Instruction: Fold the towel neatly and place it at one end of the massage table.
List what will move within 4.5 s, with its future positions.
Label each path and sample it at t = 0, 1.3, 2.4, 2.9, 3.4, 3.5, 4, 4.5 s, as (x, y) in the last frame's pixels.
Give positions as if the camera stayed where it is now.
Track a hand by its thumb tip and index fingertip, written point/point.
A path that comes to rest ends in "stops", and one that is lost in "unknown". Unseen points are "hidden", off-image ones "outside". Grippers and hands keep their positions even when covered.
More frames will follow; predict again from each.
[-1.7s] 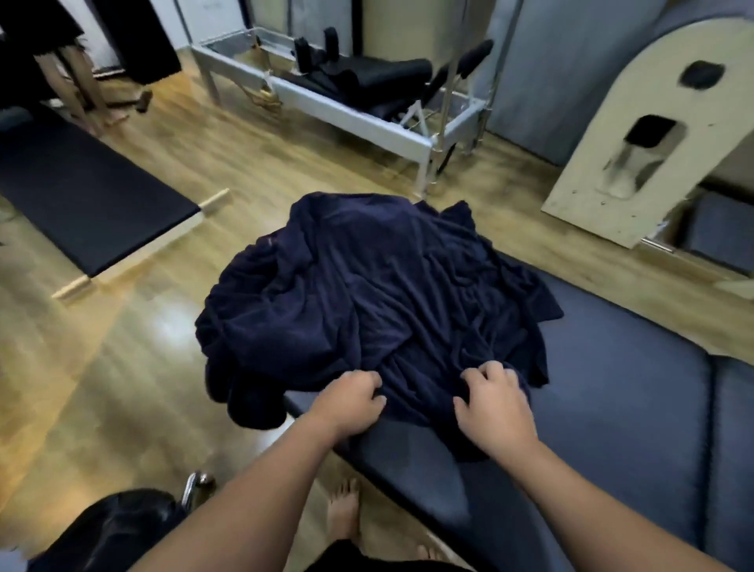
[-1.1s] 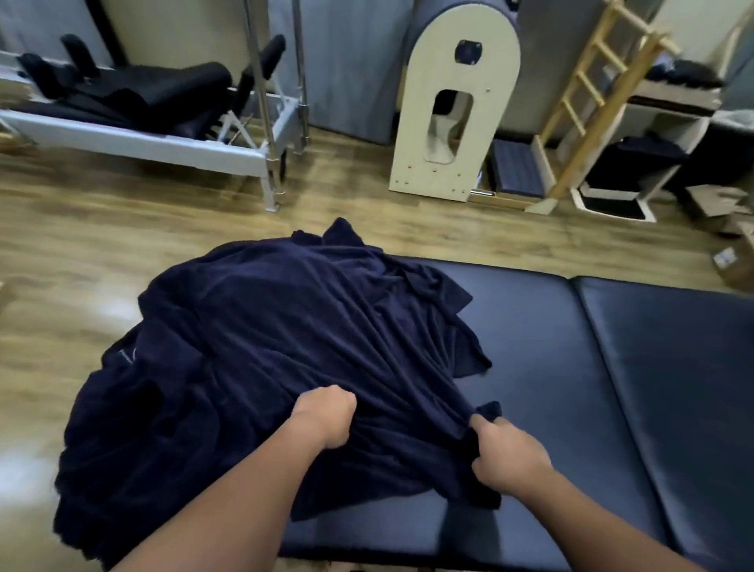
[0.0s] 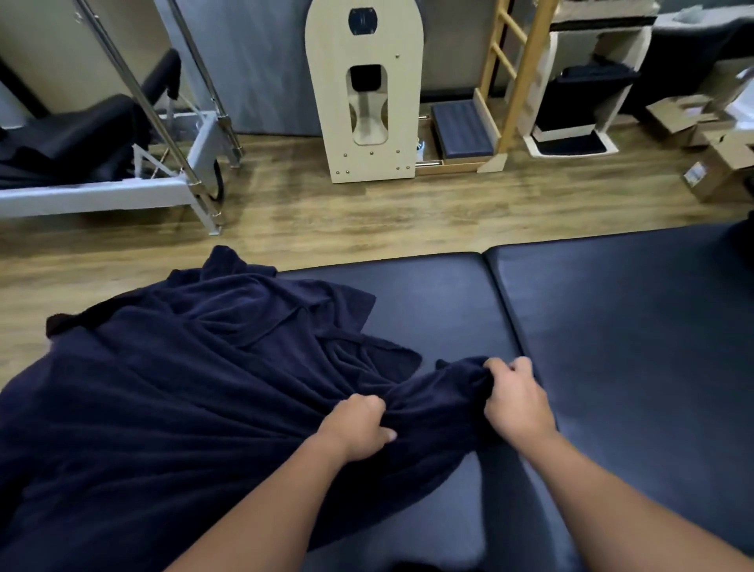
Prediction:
navy towel with white logo: (236, 430) (369, 424) (448, 399) (560, 424) (715, 397) (748, 383) (651, 372) (599, 358)
left hand: (394, 432)/(376, 429) (464, 339)/(457, 341) (538, 380)/(535, 353) (610, 338)/(620, 308) (723, 306)/(751, 246) outside (682, 331)/(667, 308) (550, 290)/(540, 289)
right hand: (505, 394)/(490, 370) (627, 526)/(638, 515) (604, 484)/(603, 481) outside outside outside outside (684, 284)/(676, 266)

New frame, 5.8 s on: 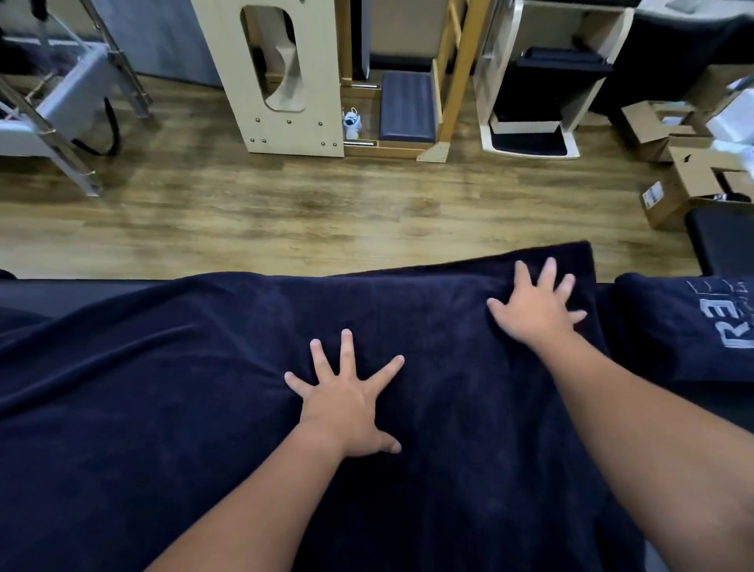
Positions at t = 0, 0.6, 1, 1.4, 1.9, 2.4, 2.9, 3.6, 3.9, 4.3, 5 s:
navy towel with white logo: (306, 413) (340, 423) (358, 455) (320, 521) outside outside outside outside outside outside (33, 465)
left hand: (402, 445)/(398, 352) (401, 438)/(403, 350) outside/(523, 523) outside outside outside outside outside outside outside outside
right hand: (488, 299)/(517, 267) (538, 524)/(558, 458) outside outside outside outside outside outside outside outside (130, 324)/(143, 291)

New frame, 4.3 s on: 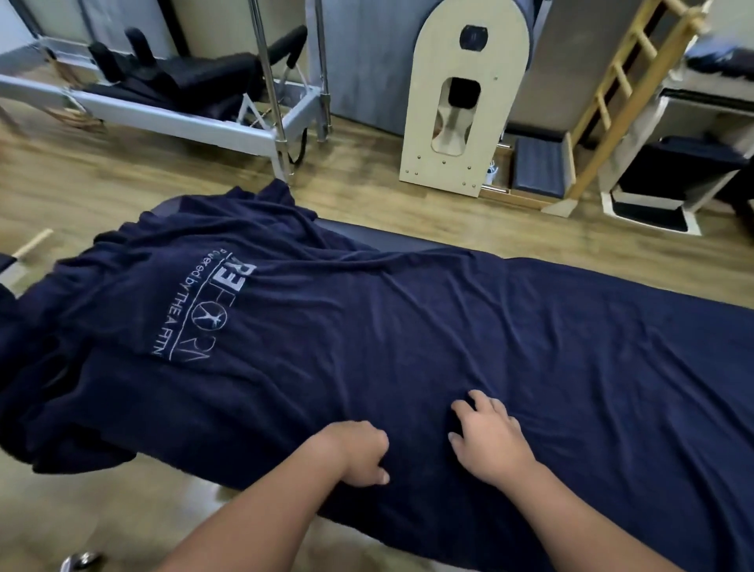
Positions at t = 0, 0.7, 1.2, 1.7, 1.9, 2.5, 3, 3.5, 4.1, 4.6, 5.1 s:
navy towel with white logo: (377, 366) (391, 327) (381, 304) (376, 299) (380, 301) (343, 304) (291, 285) (253, 273) (312, 301) (358, 328) (380, 326)
left hand: (380, 471)/(364, 465) (346, 256)/(348, 239) (345, 226)/(344, 222) (341, 225)/(339, 236) (363, 224)/(358, 208) (265, 253)/(267, 247) (180, 225)/(166, 229) (179, 185)/(194, 166) (225, 199)/(247, 179) (279, 215)/(289, 200) (309, 225)/(320, 188)
right hand: (450, 431)/(455, 406) (451, 259)/(453, 243) (457, 247)/(453, 251) (456, 236)/(451, 238) (433, 240)/(435, 232) (357, 281)/(365, 262) (217, 278)/(225, 262) (82, 281)/(85, 239) (254, 311)/(249, 304) (267, 358)/(291, 384) (359, 440)/(347, 431)

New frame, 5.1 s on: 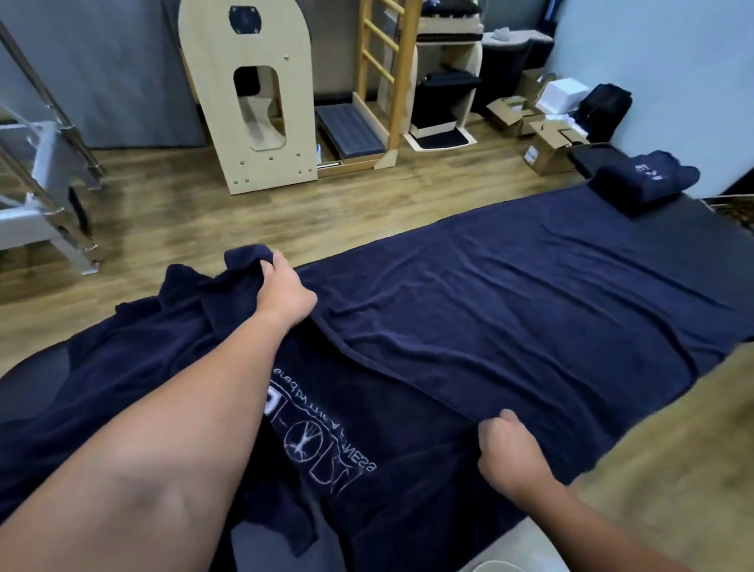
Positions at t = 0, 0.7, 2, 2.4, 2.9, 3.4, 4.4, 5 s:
navy towel with white logo: (454, 348) (524, 347) (647, 282) (657, 282) (630, 269) (601, 257) (572, 254) (567, 251)
left hand: (294, 298)/(270, 251) (406, 258)/(384, 218) (629, 194)/(620, 149) (639, 194)/(629, 157) (645, 236)/(639, 207) (614, 264)/(580, 219) (603, 267)/(568, 220) (476, 251)/(472, 249)
right hand: (501, 452)/(491, 454) (614, 453)/(589, 449) outside/(751, 319) outside outside (661, 265)/(644, 246) (562, 215)/(556, 193) (527, 262)/(505, 219)

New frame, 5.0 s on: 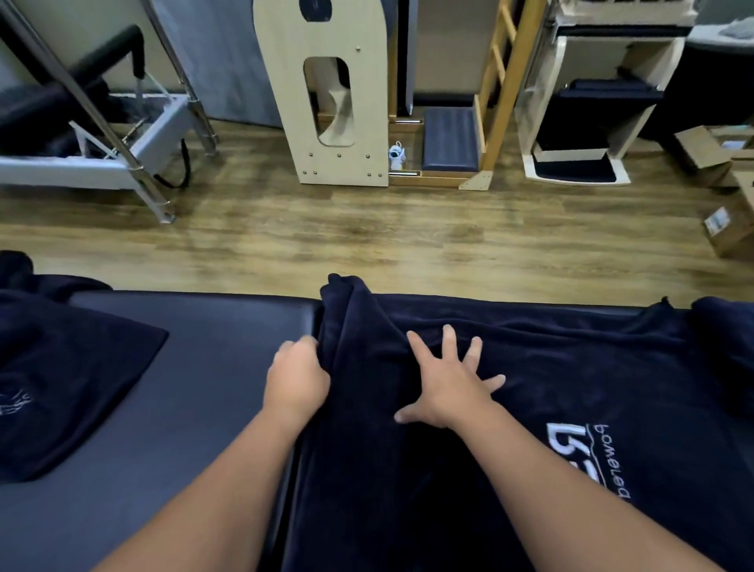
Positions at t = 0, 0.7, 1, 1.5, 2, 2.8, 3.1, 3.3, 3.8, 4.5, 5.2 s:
navy towel with white logo: (483, 436) (458, 436) (456, 431) (448, 422) (446, 426) (454, 458) (468, 488) (471, 518) (487, 564) outside outside
left hand: (303, 365)/(313, 357) (263, 314)/(264, 313) (310, 318)/(303, 299) (312, 304)/(299, 293) (293, 290)/(287, 290) (293, 461)/(266, 463) (227, 483)/(210, 493) (210, 525)/(225, 535) outside outside outside
right hand: (395, 418)/(411, 330) (392, 419)/(414, 323) (392, 418)/(414, 321) (392, 418)/(413, 317) (393, 416)/(413, 315) (402, 422)/(395, 361) (357, 527)/(355, 461) (343, 551)/(346, 473) outside outside outside

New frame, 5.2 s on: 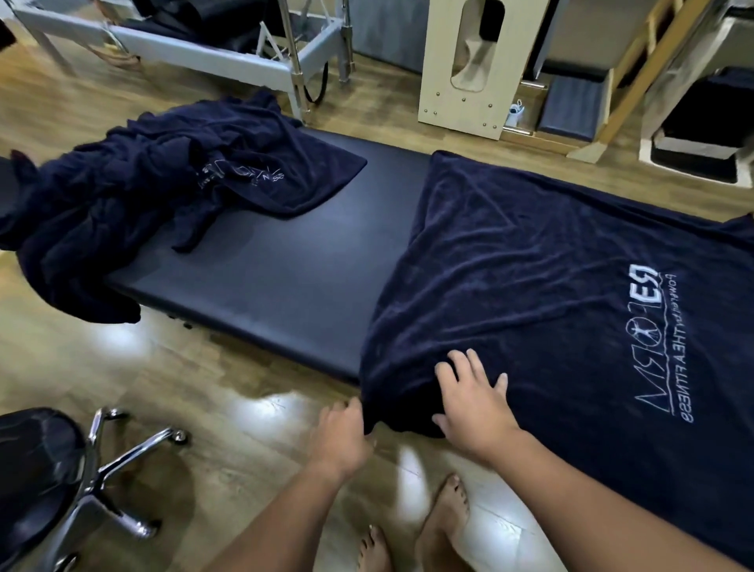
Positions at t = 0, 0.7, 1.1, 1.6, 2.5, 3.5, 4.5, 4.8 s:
navy towel with white logo: (560, 318) (549, 328) (541, 329) (559, 333) (576, 339) (596, 349) (571, 275) (580, 271)
left hand: (368, 436)/(363, 417) (388, 430)/(374, 408) (309, 433)/(312, 433) (372, 404)/(378, 351) (452, 457)/(458, 444) (554, 425)/(563, 380) (627, 245)/(608, 209) (614, 255)/(606, 210)
right hand: (433, 412)/(439, 367) (422, 422)/(434, 373) (425, 427)/(434, 374) (461, 445)/(448, 394) (738, 511)/outside (683, 469)/(696, 432) (660, 250)/(673, 235) (709, 236)/(696, 225)

